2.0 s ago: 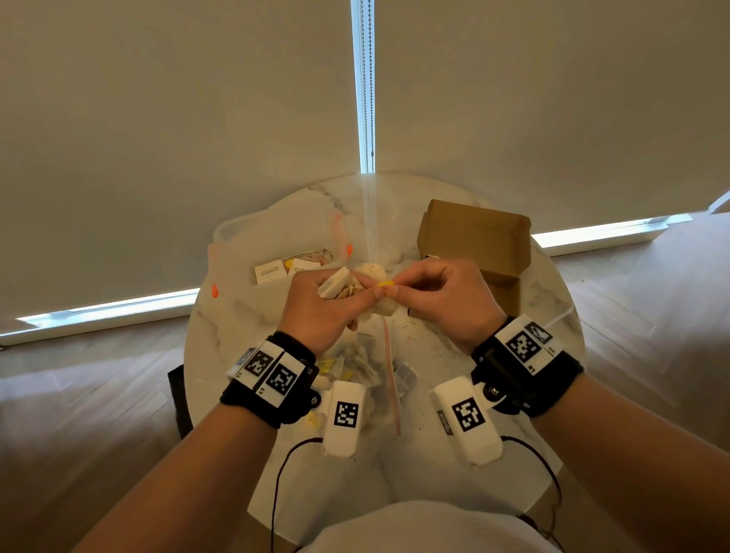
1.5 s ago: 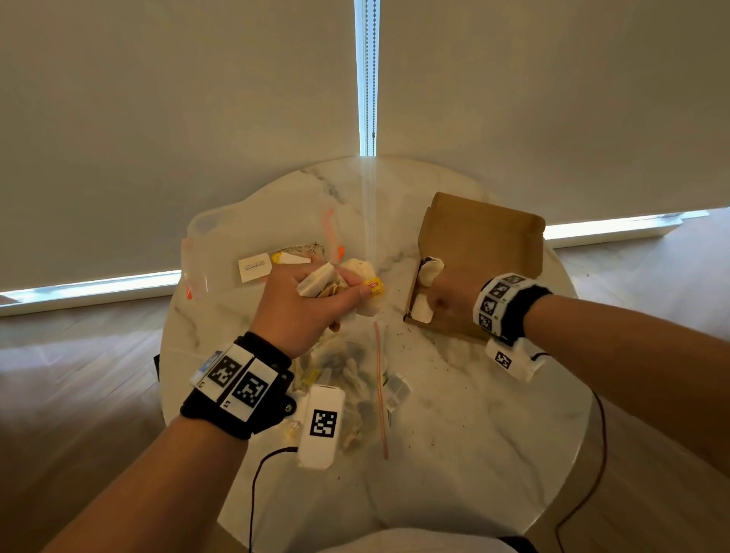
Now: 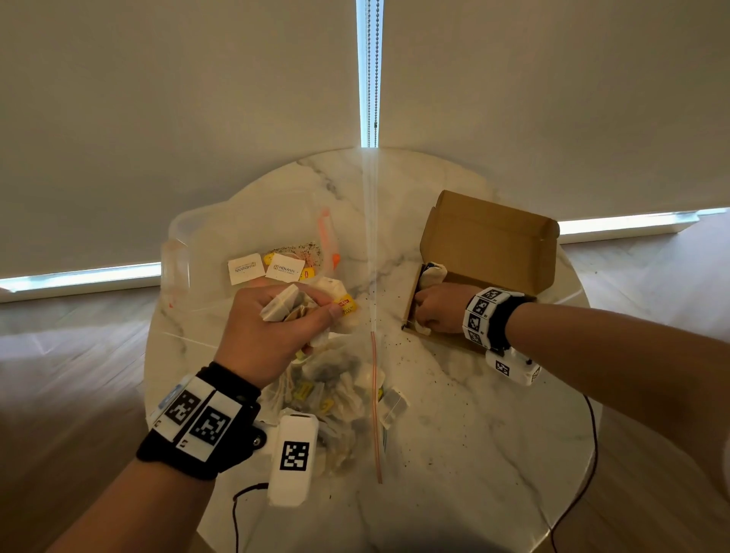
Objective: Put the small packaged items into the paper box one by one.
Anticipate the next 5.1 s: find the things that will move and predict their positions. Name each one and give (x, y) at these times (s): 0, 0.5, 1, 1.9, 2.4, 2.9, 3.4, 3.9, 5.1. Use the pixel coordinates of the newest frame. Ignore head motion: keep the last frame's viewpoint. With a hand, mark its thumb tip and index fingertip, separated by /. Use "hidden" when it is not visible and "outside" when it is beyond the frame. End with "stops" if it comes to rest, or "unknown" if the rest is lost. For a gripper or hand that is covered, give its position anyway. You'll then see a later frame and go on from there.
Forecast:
white tea bag: (421, 328) (426, 329) (419, 312) (459, 293) (425, 320) (422, 327) hidden hidden (419, 332)
tea bag with yellow tag: (340, 299) (344, 301) (347, 302) (362, 335) (368, 340) (369, 341) (368, 365) (376, 416) (407, 361)
small bunch of tea bags: (286, 304) (292, 306) (294, 305) (305, 323) (309, 326) (311, 326) (314, 333) (305, 360) (303, 354)
left hand: (337, 305)/(333, 312) (339, 308)/(335, 314) (340, 306)/(336, 310) (353, 326)/(348, 329) (359, 329)/(353, 333) (360, 331)/(355, 334) (366, 335)/(360, 338) (363, 364)/(360, 356) (350, 351)/(346, 351)
right hand: (429, 321)/(424, 323) (439, 328)/(430, 327) (426, 308)/(427, 306) (467, 291)/(468, 292) (428, 318)/(434, 317) (429, 337)/(425, 323) (371, 333)/(369, 320) (382, 370)/(375, 358) (413, 322)/(411, 314)

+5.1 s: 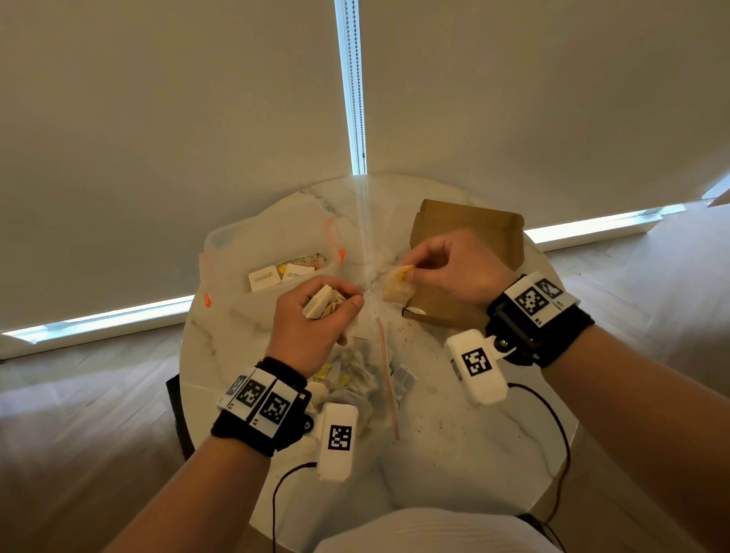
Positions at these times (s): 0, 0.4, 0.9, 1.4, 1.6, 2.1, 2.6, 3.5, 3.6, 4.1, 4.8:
tea bag with yellow tag: (398, 285) (425, 292) (410, 297) stops
small bunch of tea bags: (323, 302) (325, 306) (322, 304) (326, 300) (333, 300) (345, 314) (349, 317) (335, 305) (334, 306) (338, 311) (339, 309)
tea bag with red and white tag: hidden hidden hidden hidden hidden (360, 314) (368, 311) (373, 314) (373, 315) (373, 299) (412, 243)
left hand: (357, 298)/(355, 297) (354, 304)/(352, 307) (351, 303)/(348, 306) (360, 300)/(356, 304) (357, 290)/(361, 301) (337, 287)/(371, 294) (353, 298)/(374, 298) (348, 299)/(355, 285) (348, 302)/(356, 287) (359, 296)/(364, 283) (351, 295)/(359, 292)
right hand: (403, 274)/(400, 268) (425, 287)/(426, 286) (411, 297)/(408, 297) (428, 290)/(412, 293) (388, 273)/(382, 275) (336, 328)/(349, 304) (376, 299)/(370, 301) (381, 313)/(378, 306) (383, 318)/(379, 308) (382, 297)/(380, 281) (421, 244)/(422, 235)

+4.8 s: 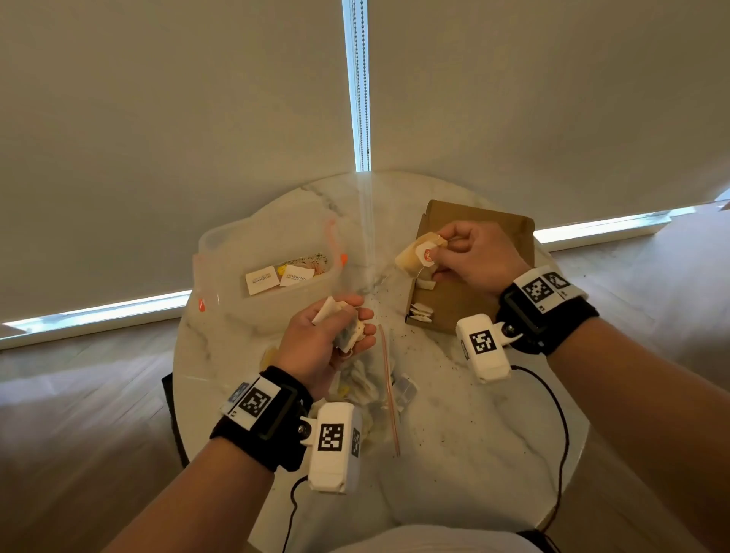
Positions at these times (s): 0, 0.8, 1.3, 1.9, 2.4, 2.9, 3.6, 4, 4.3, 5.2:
small bunch of tea bags: (340, 323) (334, 324) (333, 322) (346, 324) (349, 347) (364, 358) (361, 346) (362, 346) hidden hidden
tea bag with red and white tag: (420, 254) (422, 299) stops
tea bag with yellow tag: hidden hidden hidden hidden hidden (368, 346) (369, 341) (372, 337) (380, 322) (396, 326)
tea bag with yellow tag: hidden hidden hidden hidden hidden hidden hidden hidden (359, 347) (357, 324)
left hand: (353, 308)/(362, 305) (347, 313)/(356, 308) (347, 310)/(354, 305) (323, 287)/(366, 299) (330, 311)/(378, 319) (364, 367)/(391, 328) (345, 310)/(379, 319) (341, 307)/(379, 313) (348, 320)/(376, 314) (406, 335)/(392, 323)
right hand: (429, 253)/(429, 244) (420, 292)/(420, 294) (444, 303)/(422, 298) (407, 274)/(396, 270) (369, 377)/(355, 360) (387, 322)/(379, 320) (379, 332)/(371, 327) (382, 319)/(373, 314) (397, 306)/(394, 302) (392, 312)/(380, 303)

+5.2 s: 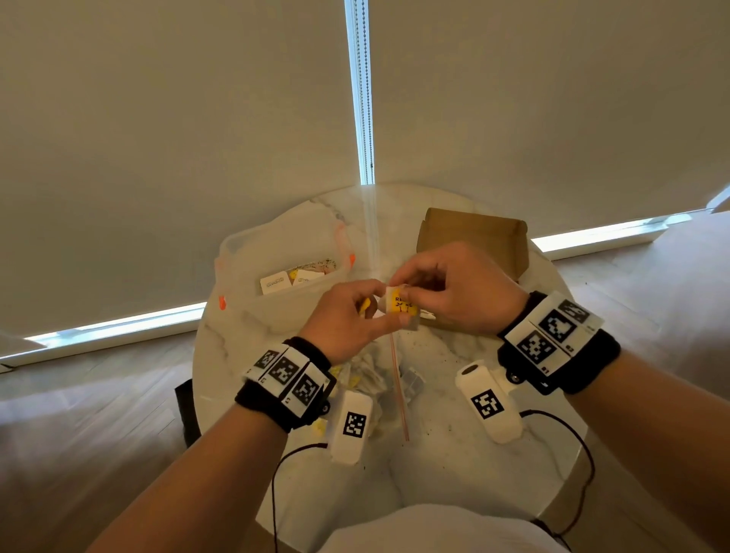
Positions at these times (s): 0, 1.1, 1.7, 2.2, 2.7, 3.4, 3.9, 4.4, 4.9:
tea bag with yellow tag: (401, 307) (430, 273) (422, 281) stops
tea bag with yellow tag: (366, 306) (358, 298) (351, 303) (350, 305) (364, 311) (380, 318) (381, 315) (381, 316) (385, 320)
left hand: (410, 313)/(397, 304) (384, 294)/(381, 291) (375, 299)/(376, 294) (371, 301)/(375, 292) (368, 314)/(376, 285) (389, 334)/(394, 303) (388, 316)/(388, 310) (388, 336)/(383, 308) (377, 314)/(389, 300)
right hand: (397, 292)/(387, 285) (435, 270)/(435, 269) (425, 281)/(422, 282) (440, 286)/(443, 277) (385, 286)/(387, 293) (385, 331)/(388, 313) (392, 314)/(390, 310) (388, 306)/(384, 304) (386, 302)/(383, 299)

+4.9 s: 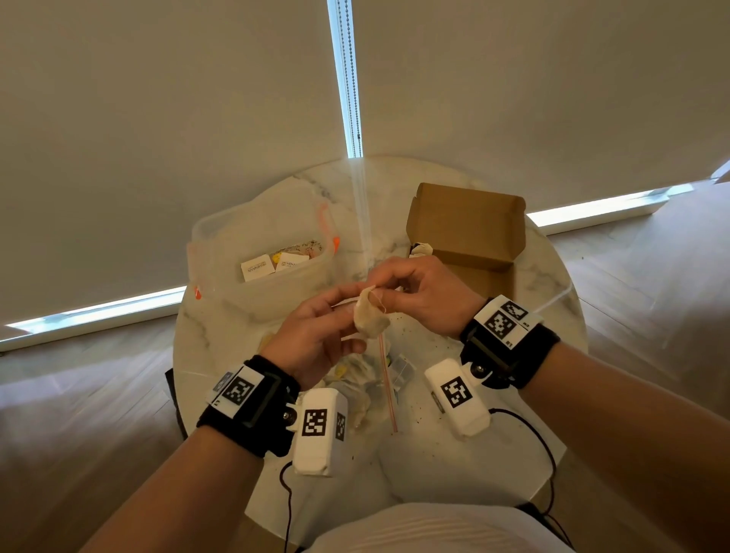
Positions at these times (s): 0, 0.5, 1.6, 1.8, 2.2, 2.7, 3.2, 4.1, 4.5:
tea bag with yellow tag: (370, 312) (351, 309) (406, 322) (392, 333) (384, 323) (408, 294) (442, 262) stops
left hand: (360, 307)/(374, 291) (348, 313)/(345, 307) (382, 338)/(379, 325) (388, 344)/(385, 315) (382, 325)/(372, 317) (387, 300)/(379, 284) (360, 290)/(363, 283) (350, 293)/(353, 287) (332, 312)/(334, 312)
right hand: (371, 293)/(368, 289) (401, 304)/(400, 311) (425, 307)/(422, 301) (396, 315)/(393, 308) (392, 326)/(387, 311) (411, 299)/(409, 293) (446, 262)/(452, 255) (442, 267)/(445, 270) (437, 275)/(436, 283)

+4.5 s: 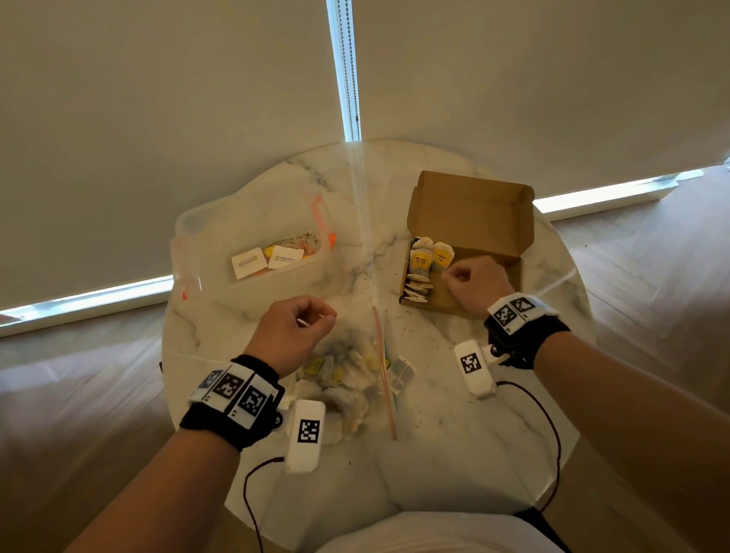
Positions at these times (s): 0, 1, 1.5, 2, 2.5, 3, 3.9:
clear zip bag of tea bags: (341, 377) (320, 394) (322, 408) (352, 398) (349, 372) (349, 378) (386, 436)
handful of white tea bags: hidden hidden hidden hidden hidden (365, 365) (423, 323)
left hand: (331, 316)/(333, 316) (237, 348)/(239, 349) (238, 357)/(244, 363) (378, 355)/(383, 358) (349, 367)/(355, 354) (344, 368)/(348, 353) (415, 374)/(399, 306)
right hand: (443, 274)/(441, 282) (382, 332)/(384, 342) (399, 363)/(396, 372) (386, 402)/(348, 391) (369, 389)/(355, 349) (373, 375)/(361, 354) (409, 343)/(408, 323)

